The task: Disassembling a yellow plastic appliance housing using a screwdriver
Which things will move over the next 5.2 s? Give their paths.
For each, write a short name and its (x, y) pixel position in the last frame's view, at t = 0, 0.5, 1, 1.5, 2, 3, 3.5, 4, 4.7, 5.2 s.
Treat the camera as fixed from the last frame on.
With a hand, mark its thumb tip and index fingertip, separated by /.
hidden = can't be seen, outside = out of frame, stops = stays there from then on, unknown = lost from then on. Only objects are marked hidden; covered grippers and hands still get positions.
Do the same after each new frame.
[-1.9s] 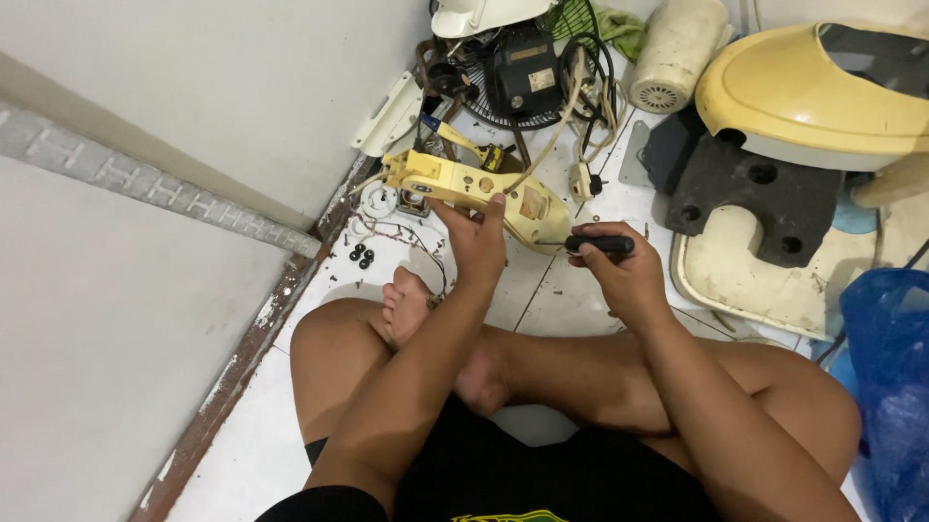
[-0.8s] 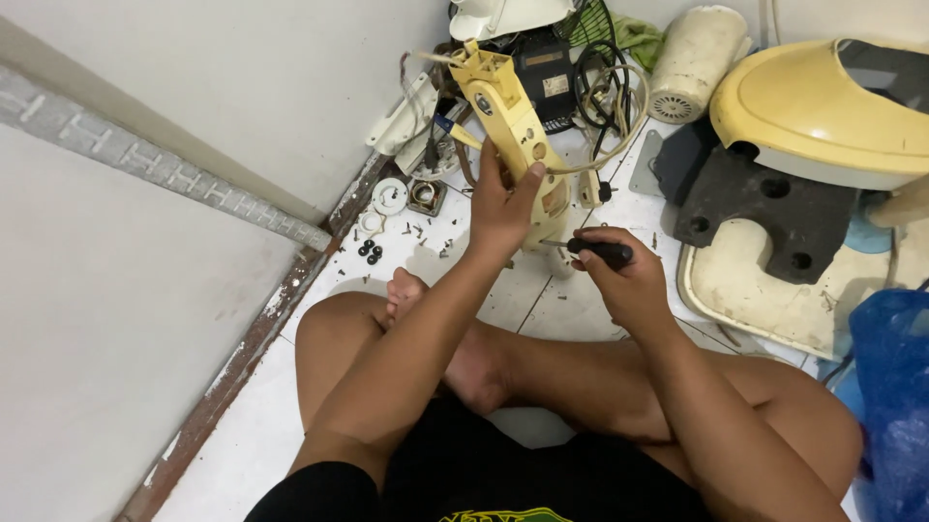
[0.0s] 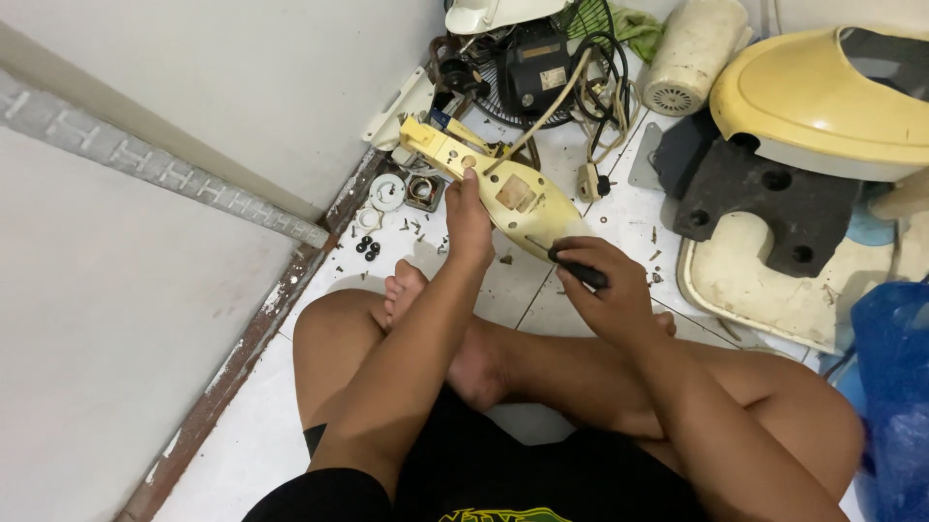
yellow plastic appliance housing: (504, 188) (499, 189) (492, 198) (489, 200) (487, 200) (490, 197) (489, 197) (488, 195) (501, 190) (504, 190)
black-handled screwdriver: (568, 262) (587, 246) (590, 248) (633, 235) (611, 244) (589, 245) (587, 239) (609, 238) (540, 221) (537, 209)
left hand: (462, 173)/(463, 179) (461, 168)/(471, 179) (453, 173)/(474, 170) (446, 177)/(469, 172) (443, 180)/(466, 175) (446, 177)/(453, 173) (445, 181)/(451, 174) (447, 179)/(454, 169) (463, 180)/(472, 175) (469, 177)/(470, 172)
right hand: (556, 269)/(559, 257) (578, 254)/(585, 241) (586, 251)/(593, 241) (631, 238)/(642, 230) (600, 242)/(609, 238) (579, 249)/(578, 234) (586, 244)/(587, 236) (611, 243)/(605, 233) (541, 231)/(543, 214) (537, 211)/(539, 204)

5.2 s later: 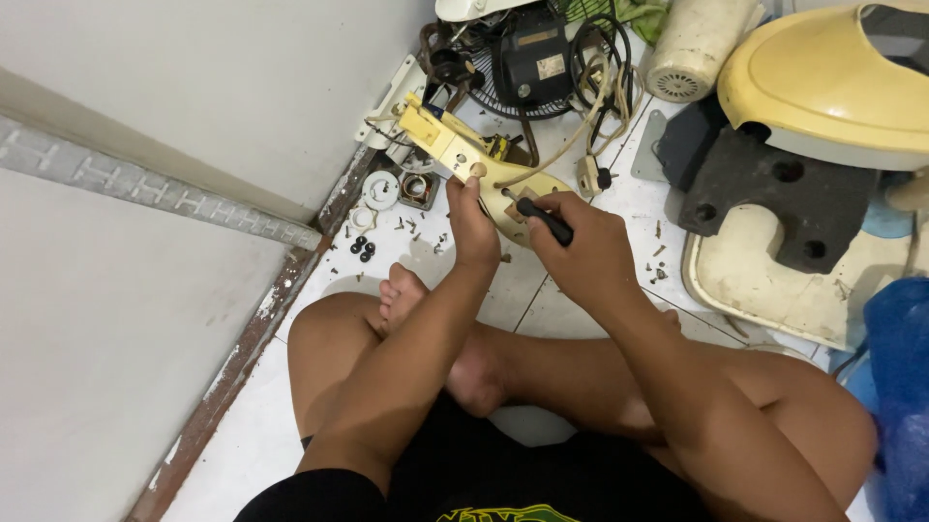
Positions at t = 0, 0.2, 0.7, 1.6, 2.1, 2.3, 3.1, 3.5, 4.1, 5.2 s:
black-handled screwdriver: (536, 215) (538, 215) (555, 217) (552, 213) (552, 216) (552, 214) (545, 219) (542, 214) stops
left hand: (466, 177)/(466, 171) (466, 179)/(467, 171) (482, 186)/(474, 173) (488, 180)/(481, 170) (486, 182)/(478, 171) (484, 180)/(477, 172) (464, 177)/(486, 170) (475, 178)/(478, 172) (485, 180)/(485, 173) (487, 181)/(484, 175)
right hand: (536, 217)/(538, 208) (541, 219)/(540, 211) (559, 220)/(561, 220) (561, 227)/(567, 206) (551, 227)/(568, 207) (553, 222)/(567, 208) (548, 229)/(559, 219) (542, 222)/(552, 217) (547, 219)/(554, 210) (545, 224)/(561, 203)

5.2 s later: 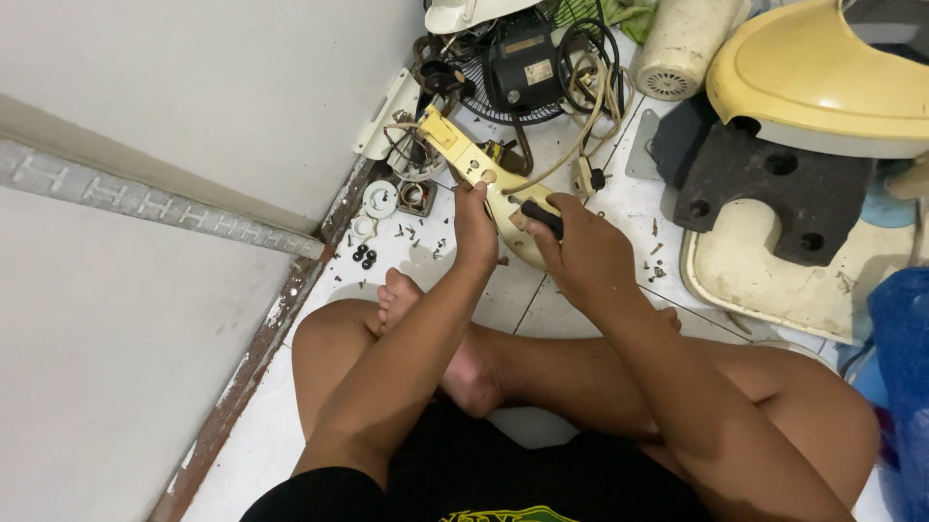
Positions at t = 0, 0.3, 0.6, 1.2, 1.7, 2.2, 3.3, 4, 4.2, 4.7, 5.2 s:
yellow plastic appliance housing: (508, 200) (504, 196) (501, 197) (499, 193) (485, 185) (468, 168) (463, 175) (455, 177) (462, 180) (469, 185) (471, 182)
black-handled screwdriver: (537, 213) (534, 213) (529, 215) (535, 207) (503, 180) (486, 164) (475, 177) (470, 191) (470, 195) (477, 199) (484, 200)
left hand: (480, 185)/(478, 180) (477, 182)/(478, 180) (468, 186)/(468, 183) (465, 184)/(462, 181) (477, 153)/(456, 164) (464, 137)/(447, 149) (448, 152)/(435, 159) (426, 140)/(429, 152) (433, 144)/(437, 151) (445, 148)/(448, 153) (448, 149)/(452, 159)
right hand: (533, 224)/(551, 203) (537, 231)/(549, 214) (536, 228)/(544, 211) (545, 220)/(553, 206) (513, 189)/(516, 176) (497, 176)/(500, 160) (477, 183)/(483, 168) (470, 202)/(486, 187) (469, 211)/(485, 192) (475, 210)/(489, 191) (479, 214)/(499, 198)

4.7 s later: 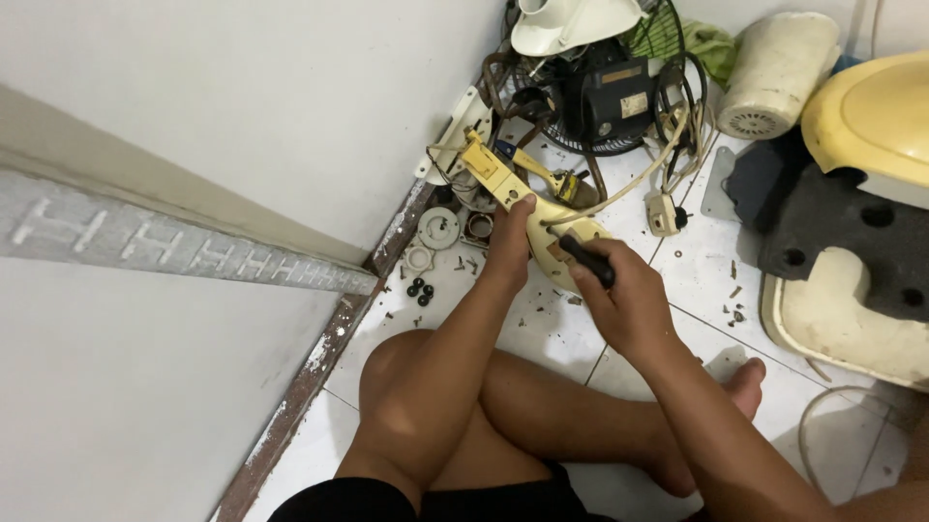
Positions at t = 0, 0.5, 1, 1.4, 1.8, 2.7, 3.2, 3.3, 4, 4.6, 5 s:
left hand: (534, 192)/(518, 189) (539, 193)/(524, 197) (539, 194)/(527, 196) (538, 194)/(524, 192) (537, 194)/(525, 192) (541, 193)/(526, 195) (541, 192)/(529, 194) (540, 192)/(528, 196) (541, 191)/(531, 198) stops
right hand: (578, 266)/(589, 244) (582, 270)/(598, 251) (582, 266)/(596, 250) (589, 266)/(600, 261) (582, 277)/(602, 262) (595, 267)/(602, 246) (586, 269)/(596, 246) (587, 268)/(595, 247) (589, 267)/(599, 246) (591, 263)/(603, 247) (595, 261)/(610, 240)

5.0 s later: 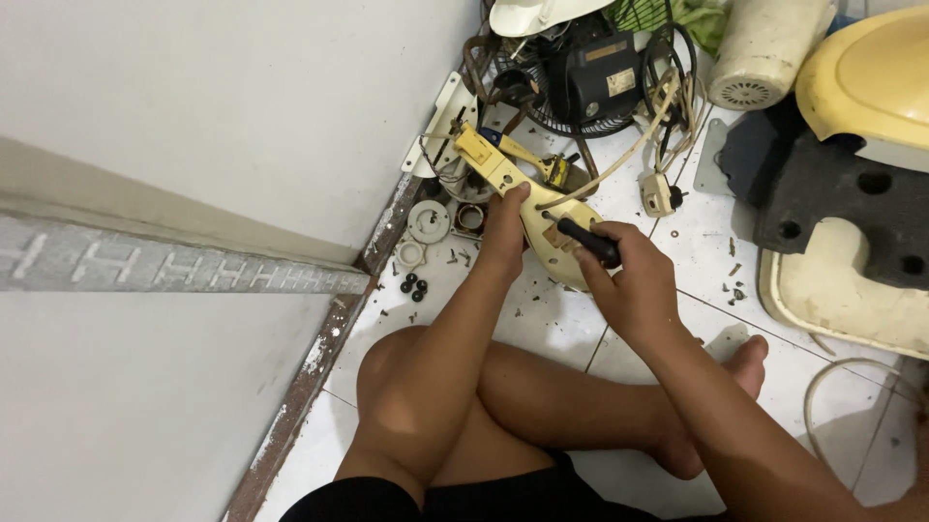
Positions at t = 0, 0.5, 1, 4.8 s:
left hand: (531, 181)/(523, 189) (531, 178)/(523, 187) (563, 182)/(524, 180) (574, 204)/(525, 176)

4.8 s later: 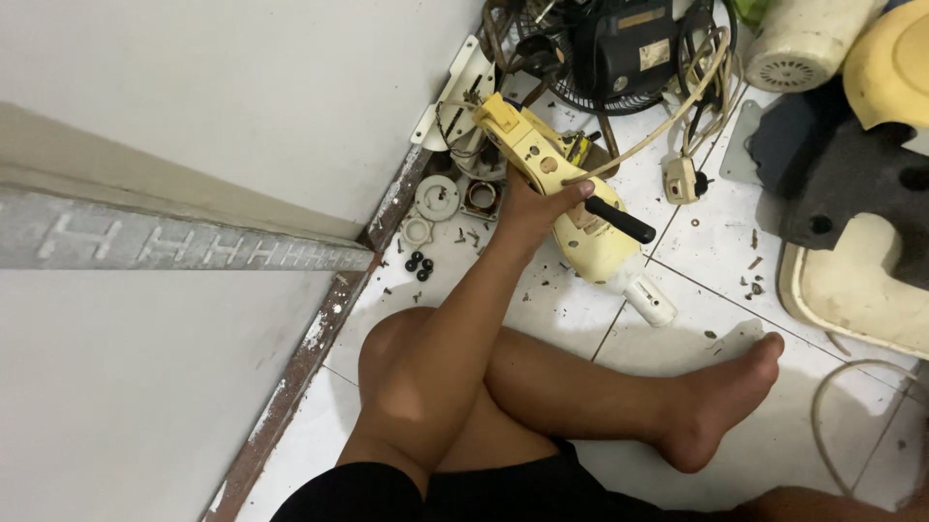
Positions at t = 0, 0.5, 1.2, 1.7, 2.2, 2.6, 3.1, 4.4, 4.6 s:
left hand: (598, 187)/(544, 154) (600, 185)/(543, 155) (601, 184)/(539, 154) (599, 183)/(540, 154) (598, 184)/(544, 151) (595, 180)/(538, 157) (557, 152)/(536, 161) (570, 159)/(543, 162) (572, 167)/(543, 162)

